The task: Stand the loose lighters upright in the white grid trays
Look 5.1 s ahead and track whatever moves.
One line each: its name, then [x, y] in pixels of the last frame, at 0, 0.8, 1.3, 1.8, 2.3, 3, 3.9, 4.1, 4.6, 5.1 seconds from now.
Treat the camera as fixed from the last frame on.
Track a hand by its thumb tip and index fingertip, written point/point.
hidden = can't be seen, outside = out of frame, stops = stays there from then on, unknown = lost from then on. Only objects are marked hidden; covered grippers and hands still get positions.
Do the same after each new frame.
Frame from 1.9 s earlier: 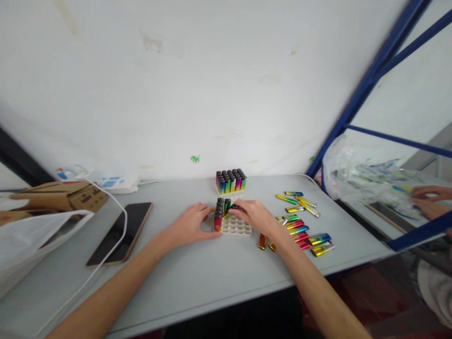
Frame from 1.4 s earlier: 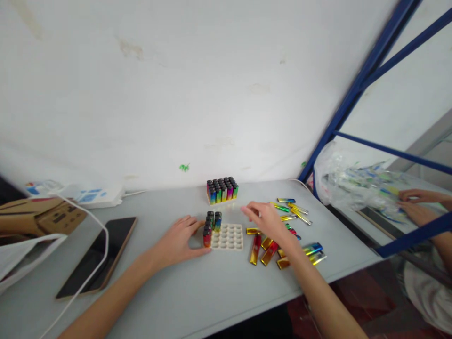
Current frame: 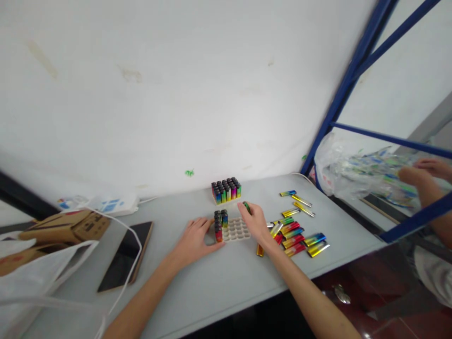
green and gold lighter: [248, 208] [242, 216] [232, 224] [227, 219] stops
blue and gold lighter: [287, 193] [287, 193] [287, 193] [287, 193] [286, 193] [257, 199] [242, 211] [240, 212] [242, 213] [234, 223]
right hand: [239, 202]/[246, 216] [234, 212]/[239, 222] [228, 221]/[237, 229] [227, 229]/[230, 226] [287, 192]/[282, 185] [253, 192]/[256, 197] [235, 210]/[240, 219] [232, 209]/[239, 219] [233, 211]/[239, 220] [231, 220]/[239, 227]

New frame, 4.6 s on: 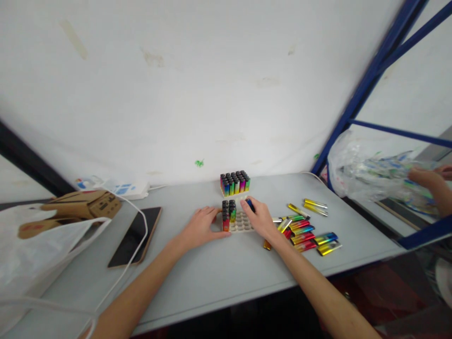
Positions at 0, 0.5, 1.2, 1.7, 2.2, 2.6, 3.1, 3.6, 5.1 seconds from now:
blue and gold lighter: [250, 204] [241, 214] [233, 215] [230, 217] [230, 217] [230, 217] [230, 217] [230, 217] hidden
silver and gold lighter: [296, 210] [296, 210] [296, 210] [296, 209] [289, 197] [254, 194] [251, 196] [250, 206] [231, 220]
right hand: [241, 202]/[247, 212] [238, 211]/[246, 219] [231, 223]/[242, 224] [298, 209]/[298, 211] [289, 198]/[287, 198] [252, 192]/[254, 190] [246, 193]/[245, 201] [248, 198]/[250, 214] [230, 221]/[237, 224]

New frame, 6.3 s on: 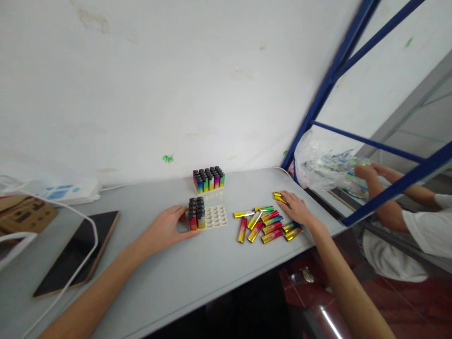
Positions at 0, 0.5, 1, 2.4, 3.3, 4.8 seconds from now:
silver and gold lighter: [281, 200] [259, 197] hidden [217, 197] [208, 207] [208, 208]
silver and gold lighter: [281, 195] [263, 193] hidden [255, 195] stops
right hand: [280, 201]/[277, 194] [259, 195]/[257, 196] unknown

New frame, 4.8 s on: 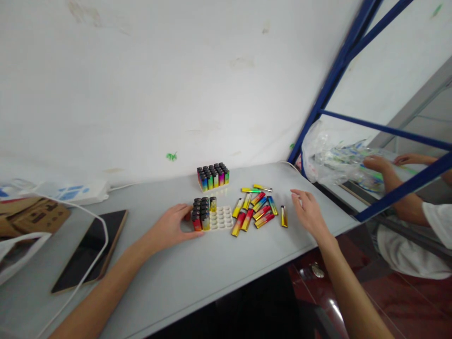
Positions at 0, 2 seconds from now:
blue and gold lighter: [273, 205] [229, 185]
right hand: [292, 196]/[289, 192] [220, 179]/[226, 192]

